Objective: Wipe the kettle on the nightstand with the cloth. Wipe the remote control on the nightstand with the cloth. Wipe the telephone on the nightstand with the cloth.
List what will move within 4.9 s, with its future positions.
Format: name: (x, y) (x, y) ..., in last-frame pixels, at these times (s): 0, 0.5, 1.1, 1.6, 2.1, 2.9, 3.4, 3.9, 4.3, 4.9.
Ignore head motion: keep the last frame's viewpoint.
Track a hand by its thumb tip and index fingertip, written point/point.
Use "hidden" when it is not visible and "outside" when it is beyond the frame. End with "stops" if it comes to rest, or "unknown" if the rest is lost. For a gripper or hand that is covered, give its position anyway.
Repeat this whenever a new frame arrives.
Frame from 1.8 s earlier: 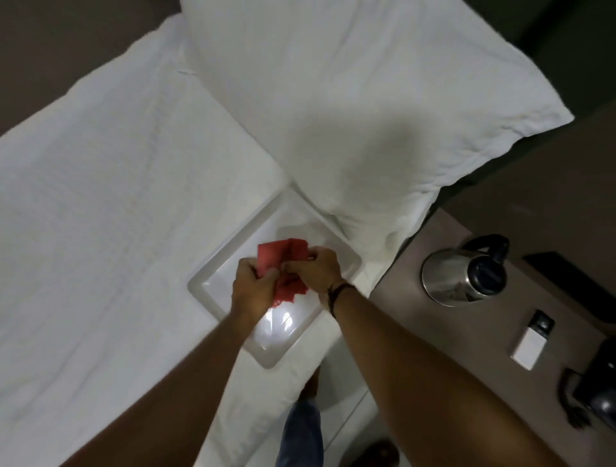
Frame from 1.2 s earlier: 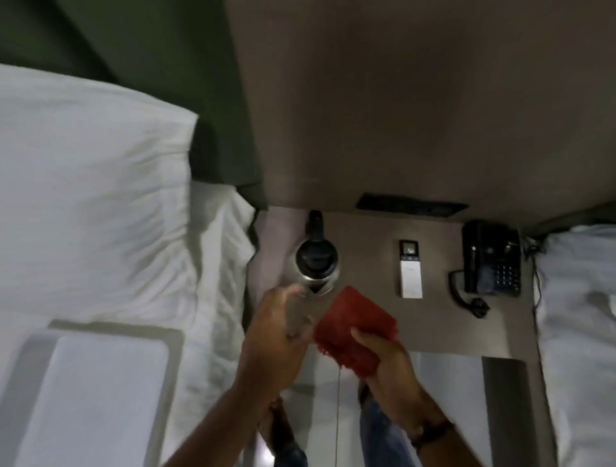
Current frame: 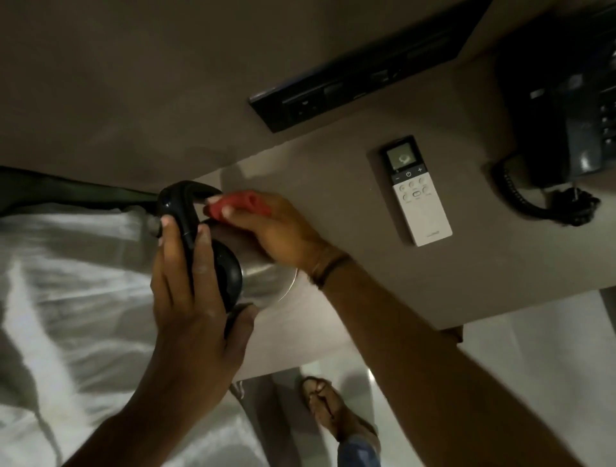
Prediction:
red cloth: (241, 205) (330, 239) (479, 297) (409, 152) (408, 149) outside (583, 49) outside (584, 78) outside
left hand: (254, 309)/(203, 228) (256, 307)/(199, 227) (388, 291)/(313, 224) (452, 228)/(380, 199) (450, 226)/(380, 197) (536, 236)/(439, 170) (580, 175)/(505, 127) (588, 168)/(507, 128) (590, 172)/(512, 129) (579, 199)/(508, 162)

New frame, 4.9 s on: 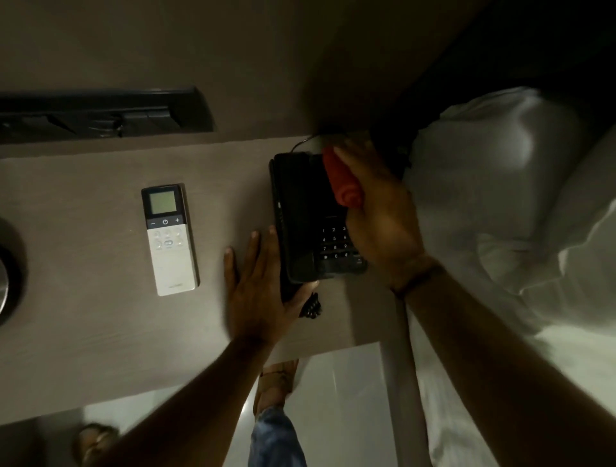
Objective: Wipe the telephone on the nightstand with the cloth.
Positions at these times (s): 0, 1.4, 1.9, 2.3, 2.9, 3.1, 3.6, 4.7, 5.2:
red cloth: (343, 177) (311, 160) (330, 175) (314, 173) (357, 169) (327, 164) (328, 208) (342, 230) (333, 219)
right hand: (350, 198)/(340, 150) (331, 177)/(312, 149) (329, 185)/(329, 190) (324, 196)/(309, 159) (368, 184)/(358, 154) (331, 170)/(323, 161) (339, 229)/(323, 196) (344, 227)/(339, 216) (343, 219)/(331, 209)

